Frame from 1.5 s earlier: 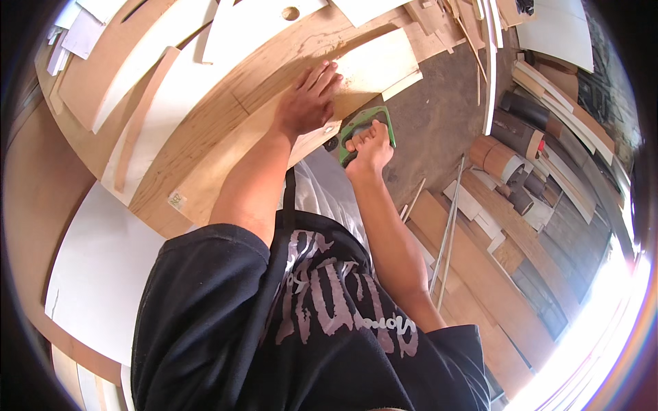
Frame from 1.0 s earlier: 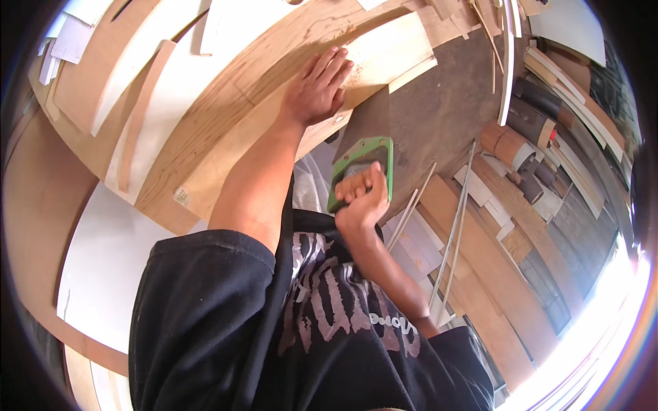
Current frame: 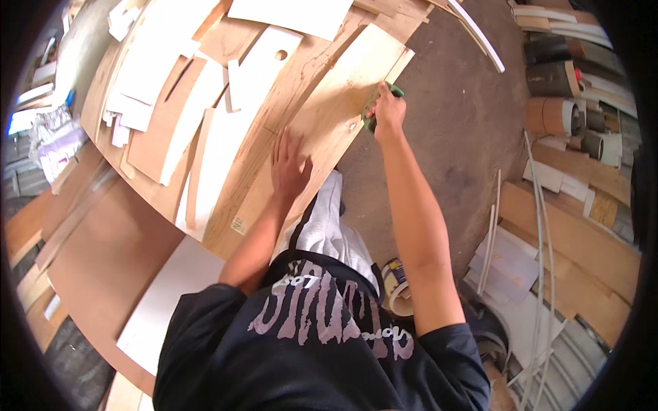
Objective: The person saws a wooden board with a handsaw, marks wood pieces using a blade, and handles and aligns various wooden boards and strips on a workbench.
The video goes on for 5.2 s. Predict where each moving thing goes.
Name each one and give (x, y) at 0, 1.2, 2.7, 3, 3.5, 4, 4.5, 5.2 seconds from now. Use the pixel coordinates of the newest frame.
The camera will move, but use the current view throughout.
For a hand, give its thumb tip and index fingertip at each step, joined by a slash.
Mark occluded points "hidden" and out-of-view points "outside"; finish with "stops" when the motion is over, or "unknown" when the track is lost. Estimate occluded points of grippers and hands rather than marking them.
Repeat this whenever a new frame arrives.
handsaw with green handle: (380, 101) (377, 105) (378, 106) (387, 111) (377, 105) (387, 104) (386, 102) (390, 114)
left hand: (308, 157)/(303, 133) (320, 134)/(316, 120) (323, 124)/(312, 102) (324, 124)/(313, 102) (326, 122)/(314, 103) (323, 117)/(312, 98) (325, 122)/(315, 102) (325, 124)/(315, 104)
right hand: (382, 84)/(375, 93) (378, 101)/(393, 101) (385, 127)/(390, 128) (396, 138)/(401, 136) (386, 128)/(388, 127) (394, 135)/(403, 129) (396, 132)/(404, 125) (402, 147)/(408, 144)

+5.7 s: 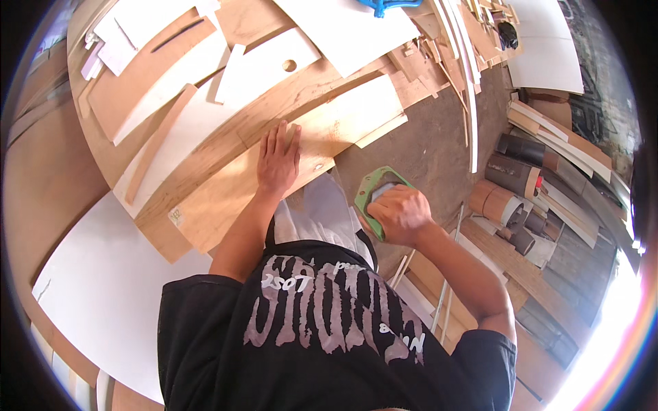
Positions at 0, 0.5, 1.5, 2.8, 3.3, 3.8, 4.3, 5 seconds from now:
handsaw with green handle: (373, 181) (360, 168) (354, 159) (368, 175) (355, 154) (361, 163) (366, 183) (363, 172)
right hand: (365, 220)/(380, 217) (355, 199)/(363, 197) (348, 186)/(357, 185) (359, 206)/(377, 205) (348, 180)/(359, 178) (352, 193)/(362, 191) (357, 218)/(371, 215) (356, 204)/(367, 203)

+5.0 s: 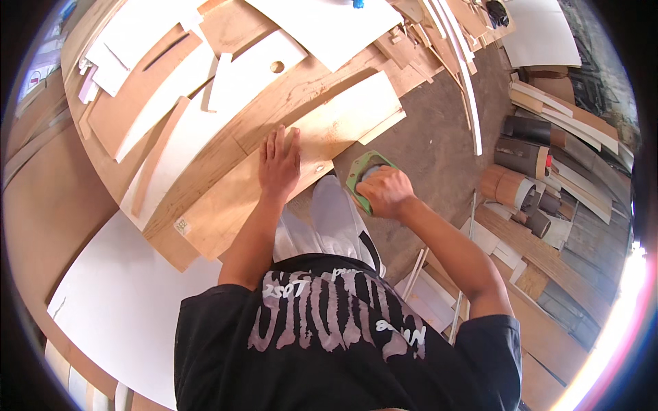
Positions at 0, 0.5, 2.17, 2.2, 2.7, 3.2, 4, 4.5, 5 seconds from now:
handsaw with green handle: (363, 164) (350, 149) (369, 154) (372, 156) (360, 153) (354, 147) (352, 146) (349, 152) (359, 176)
left hand: (298, 151)/(297, 129) (294, 147)/(292, 126) (313, 133)/(324, 116) stops
right hand: (359, 198)/(370, 196) (349, 171)/(350, 169) (389, 146)/(387, 165) (393, 149)/(391, 168) (372, 148)/(377, 164) (363, 142)/(365, 155) (360, 145)/(361, 155) (361, 153)/(361, 163) (374, 175)/(375, 193)

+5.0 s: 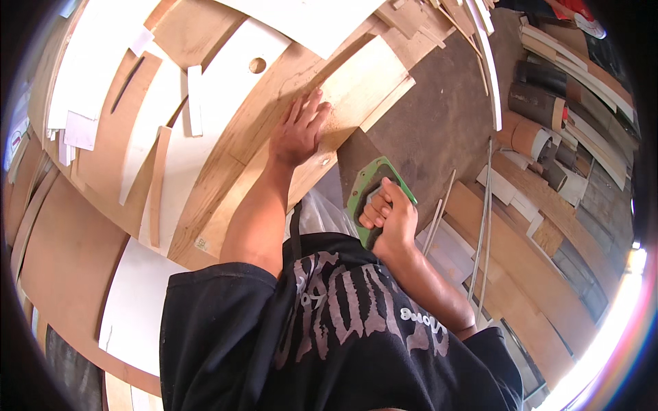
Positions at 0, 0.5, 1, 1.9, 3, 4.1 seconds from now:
handsaw with green handle: (371, 181) (363, 156) (361, 141) (398, 203) (412, 189) (418, 158)
left hand: (319, 124)/(327, 107) (321, 123)/(330, 105) (322, 123)/(331, 106) (317, 124)/(326, 103) (306, 162)/(311, 145) (338, 187)/(334, 176)
right hand: (388, 179)/(389, 199) (376, 156)/(377, 175) (373, 135)/(374, 152) (407, 212)/(405, 224) (393, 231)/(398, 233) (416, 191)/(424, 192)

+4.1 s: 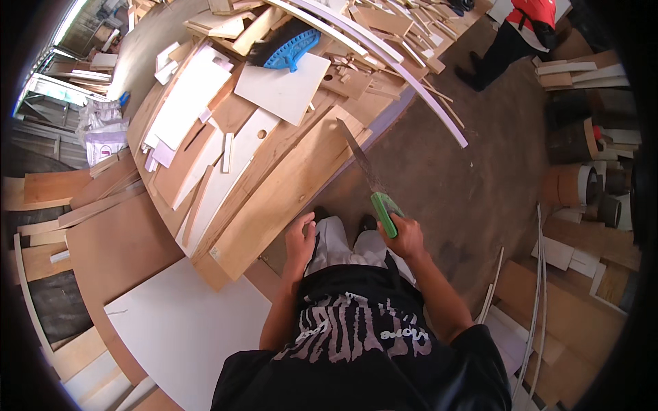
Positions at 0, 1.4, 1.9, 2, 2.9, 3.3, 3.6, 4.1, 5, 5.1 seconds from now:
handsaw with green handle: (375, 191) (367, 164) (357, 149) (355, 146) (400, 139) (397, 58) (383, 31) (371, 23) stops
left hand: (313, 222)/(312, 214) (326, 188)/(323, 179) (314, 181)/(308, 171) (316, 182)/(310, 171) (335, 149)/(331, 139) (351, 115)/(349, 104) (349, 87)/(344, 80) (344, 92)/(338, 86) (307, 192)/(288, 172) (310, 195)/(289, 172)
right hand: (381, 224)/(392, 225) (377, 201)/(384, 202) (371, 181)/(375, 178) (369, 179)/(373, 176) (408, 190)/(419, 194) (399, 95)/(405, 95) (387, 60)/(389, 55) (365, 60)/(372, 43) (378, 175)/(387, 172) (367, 172)/(375, 168)

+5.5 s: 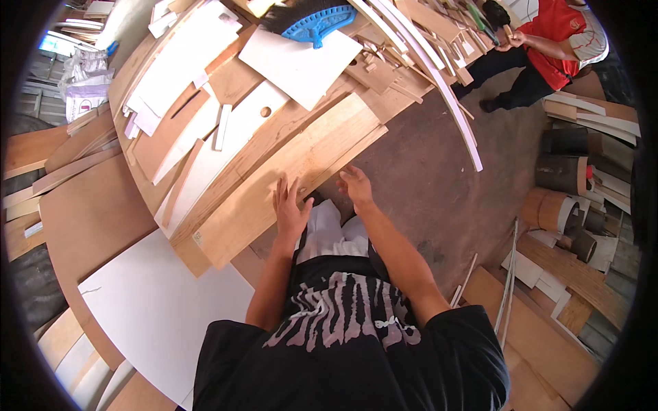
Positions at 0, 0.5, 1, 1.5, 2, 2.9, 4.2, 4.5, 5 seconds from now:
thin reddish blade: hidden hidden hidden hidden hidden hidden (463, 23) (479, 16) (477, 86)
left hand: (313, 201)/(297, 177) (297, 217)/(282, 194) (307, 183)/(313, 169) (324, 163)/(329, 149) (314, 167)/(319, 151) (392, 157)/(397, 150) (458, 20)/(452, 19) (458, 24)/(458, 25) (438, 87)/(441, 69)
right hand: (340, 172)/(345, 166) (322, 172)/(327, 170) (340, 177)/(350, 171) (391, 150)/(379, 155) (380, 141)/(369, 151) (423, 164)/(413, 161) (438, 21)/(440, 18) (459, 18)/(458, 13) (456, 112)/(451, 99)

